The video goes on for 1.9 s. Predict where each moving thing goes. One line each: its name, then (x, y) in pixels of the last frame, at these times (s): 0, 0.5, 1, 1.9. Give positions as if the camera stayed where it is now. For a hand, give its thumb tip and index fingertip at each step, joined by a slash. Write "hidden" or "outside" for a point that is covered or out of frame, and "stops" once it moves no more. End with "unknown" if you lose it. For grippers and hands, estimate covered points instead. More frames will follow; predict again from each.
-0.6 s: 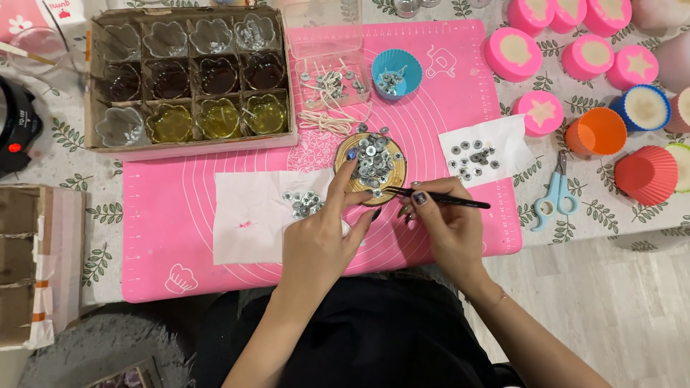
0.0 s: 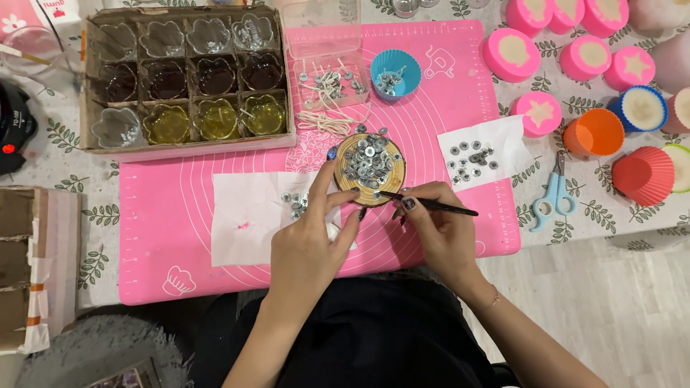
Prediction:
black tweezers: (430, 204) (454, 190) (443, 201) (428, 208)
crumpled white tissue: hidden (332, 242) (318, 227) (288, 196)
left hand: (356, 212)/(325, 159) (318, 194)/(325, 192) (294, 213)/(290, 198) (285, 200)/(276, 174)
right hand: (412, 201)/(410, 197) (448, 187)/(439, 190) (423, 199)/(420, 193) (402, 213)/(398, 200)

